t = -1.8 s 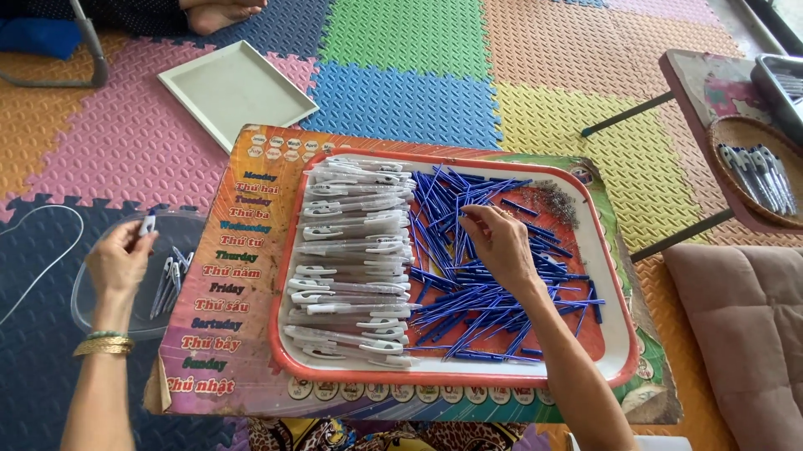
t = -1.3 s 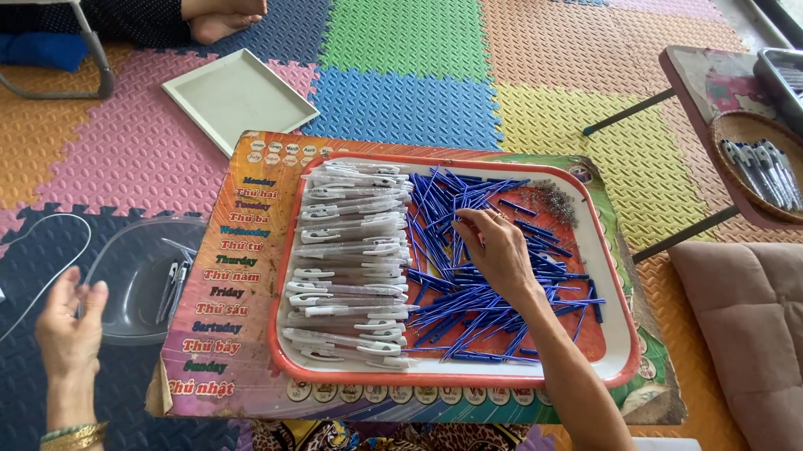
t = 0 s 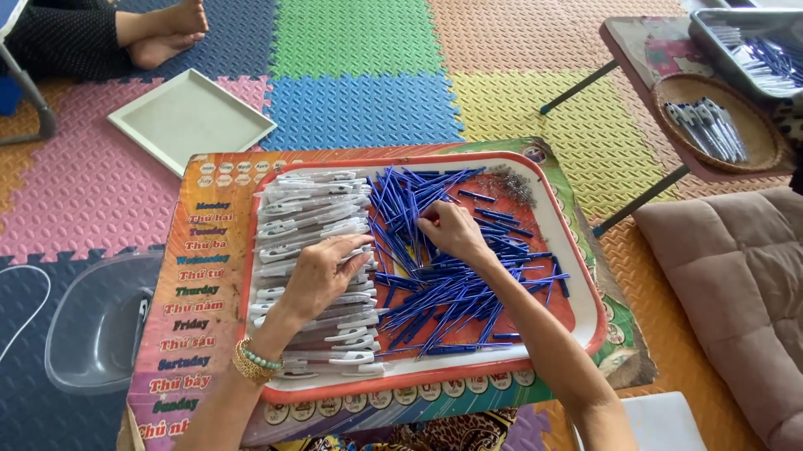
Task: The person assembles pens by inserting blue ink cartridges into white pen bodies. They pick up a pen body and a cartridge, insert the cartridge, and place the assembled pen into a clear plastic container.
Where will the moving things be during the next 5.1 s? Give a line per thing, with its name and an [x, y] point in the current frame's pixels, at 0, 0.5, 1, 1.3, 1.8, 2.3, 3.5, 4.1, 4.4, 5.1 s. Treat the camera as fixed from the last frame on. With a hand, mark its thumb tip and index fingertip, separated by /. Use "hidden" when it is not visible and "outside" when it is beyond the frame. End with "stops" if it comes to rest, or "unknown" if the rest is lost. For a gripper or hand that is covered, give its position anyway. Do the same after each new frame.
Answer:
thin blue ink cartridge: hidden [476, 196] [378, 248] [447, 206] [434, 216] [425, 225] [482, 202] [483, 204] [460, 215] [468, 211]
left hand: [369, 257]/[375, 241] [369, 256]/[375, 243] [380, 259]/[386, 244] [358, 239]/[358, 229] [358, 238]/[359, 229] [359, 237]/[359, 228] [419, 258]/[417, 251] [389, 236]/[397, 228] [392, 237]/[400, 224] [343, 279]/[346, 256]
right hand: [416, 222]/[418, 217] [479, 207]/[487, 208] [386, 260]/[388, 252] [436, 214]/[436, 206] [422, 224]/[421, 217] [418, 228]/[419, 223] [470, 201]/[477, 197] [474, 201]/[480, 199] [455, 213]/[462, 210] [457, 212]/[462, 206]

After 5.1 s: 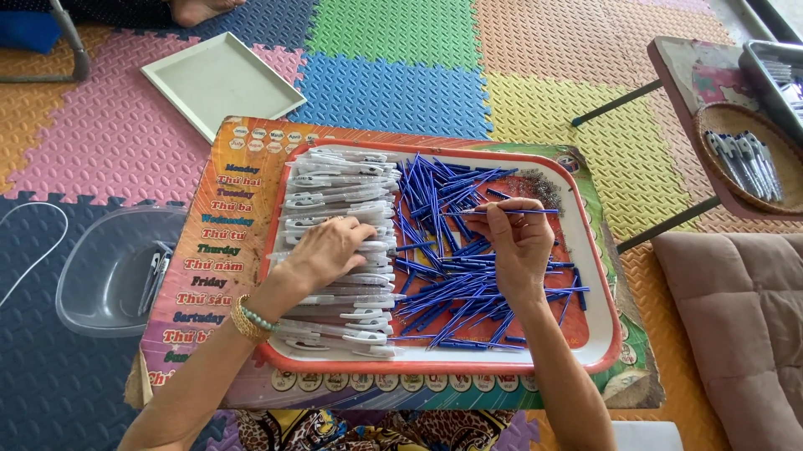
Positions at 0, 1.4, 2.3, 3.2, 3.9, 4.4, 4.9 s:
thin blue ink cartridge: [506, 212] [424, 225] hidden hidden hidden hidden hidden
short blue pen plunger: hidden hidden [427, 223] [424, 231] [426, 233] [417, 243] [410, 231]
left hand: [362, 262]/[369, 239] [398, 247]/[409, 223] [388, 250]/[401, 224] [389, 252]/[404, 231] [395, 259]/[405, 239] [397, 262]/[408, 243] [394, 251]/[403, 230]
right hand: [494, 211]/[500, 206] [419, 242]/[418, 214] [447, 209]/[447, 209] [450, 219]/[446, 214] [439, 226]/[435, 221] [424, 237]/[423, 235] [414, 246]/[414, 231]

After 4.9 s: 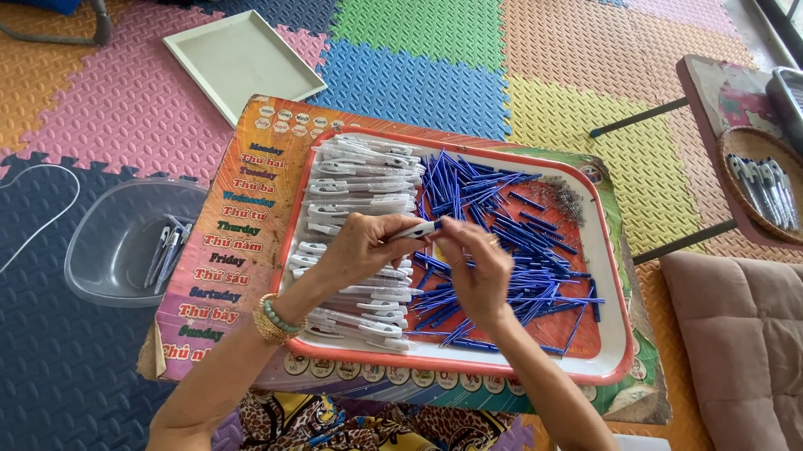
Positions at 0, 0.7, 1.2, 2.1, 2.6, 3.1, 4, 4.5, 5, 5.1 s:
white pen body: [409, 232] [317, 164] [138, 208] hidden hidden hidden hidden hidden hidden hidden
short blue pen plunger: [437, 225] [237, 203] [147, 193] hidden hidden hidden hidden hidden hidden hidden
left hand: [420, 244]/[430, 224] [324, 182]/[336, 158] [147, 219]/[135, 193] [422, 252]/[434, 229] [409, 243]/[418, 229] [380, 258]/[385, 244] [395, 244]/[396, 233] [399, 244]/[400, 233] [399, 237]/[402, 229] [399, 237]/[402, 230]
right hand: [439, 240]/[441, 225] [521, 198]/[516, 193] [489, 208]/[488, 203] [493, 214]/[492, 207] [467, 225]/[471, 221] [481, 213]/[484, 205] [481, 214]/[485, 205] [485, 218]/[485, 212] [493, 228]/[493, 219] [497, 224]/[498, 214]

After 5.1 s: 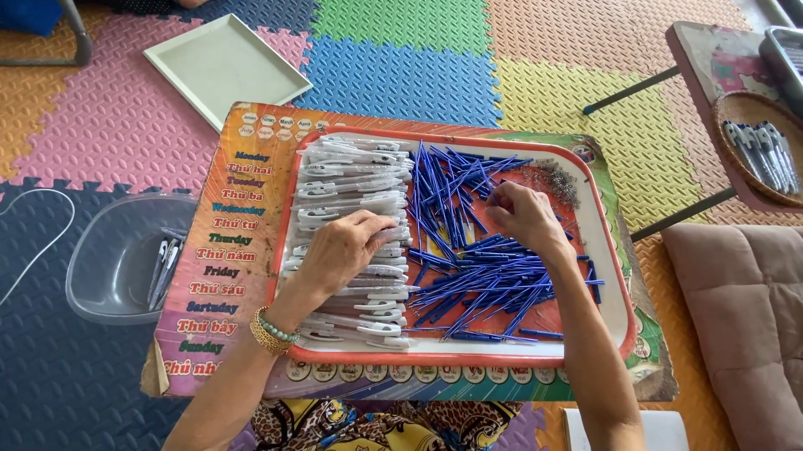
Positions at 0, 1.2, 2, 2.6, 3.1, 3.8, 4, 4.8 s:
thin blue ink cartridge: hidden [437, 232] [486, 195] [465, 211] [455, 224] [490, 203] [490, 202] [481, 209]
left hand: [391, 235]/[394, 227] [405, 241]/[407, 215] [382, 213]/[382, 204] [389, 217]/[389, 209] [401, 237]/[401, 221] [381, 284]/[384, 264] [382, 283]/[381, 261] [385, 234]/[390, 229]
right hand: [490, 213]/[490, 202] [444, 239]/[437, 230] [453, 209]/[458, 204] [438, 216]/[447, 210] [426, 230]/[436, 224] [467, 207]/[474, 203] [467, 206]/[475, 203] [454, 215]/[464, 210]

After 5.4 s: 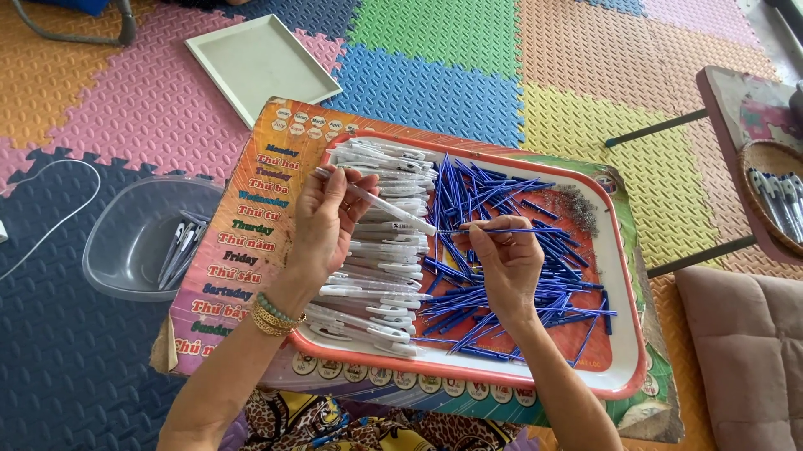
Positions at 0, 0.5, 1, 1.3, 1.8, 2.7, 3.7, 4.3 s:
thin blue ink cartridge: [506, 231] [503, 230] [497, 229] [486, 233] hidden hidden hidden hidden
white pen body: [379, 203] [405, 210] [422, 249] [432, 247] [427, 237] [424, 245] stops
short blue pen plunger: hidden hidden hidden hidden hidden [484, 215] [470, 229] [465, 233]
left hand: [338, 175]/[338, 172] [365, 189]/[366, 191] [420, 262]/[431, 243] [425, 260]/[436, 238] [420, 248]/[431, 232] [424, 261]/[432, 236] stops
right hand: [475, 232]/[483, 227] [487, 225]/[497, 222] [466, 240]/[467, 232] [492, 223]/[477, 219] [492, 219]/[493, 212] [499, 211]/[494, 199] [476, 224]/[473, 215] [456, 231]/[455, 222]

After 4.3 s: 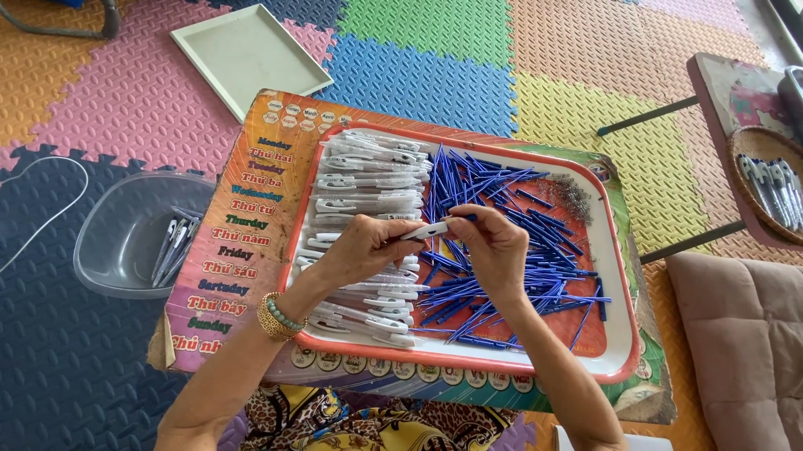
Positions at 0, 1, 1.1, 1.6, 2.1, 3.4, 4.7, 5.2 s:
right hand: [452, 219]/[451, 210] [452, 223]/[447, 220] [453, 224]/[448, 221] [469, 222]/[458, 220] [470, 220]/[462, 212] [478, 216]/[470, 215] [472, 217]/[468, 223] [470, 221]/[471, 215]

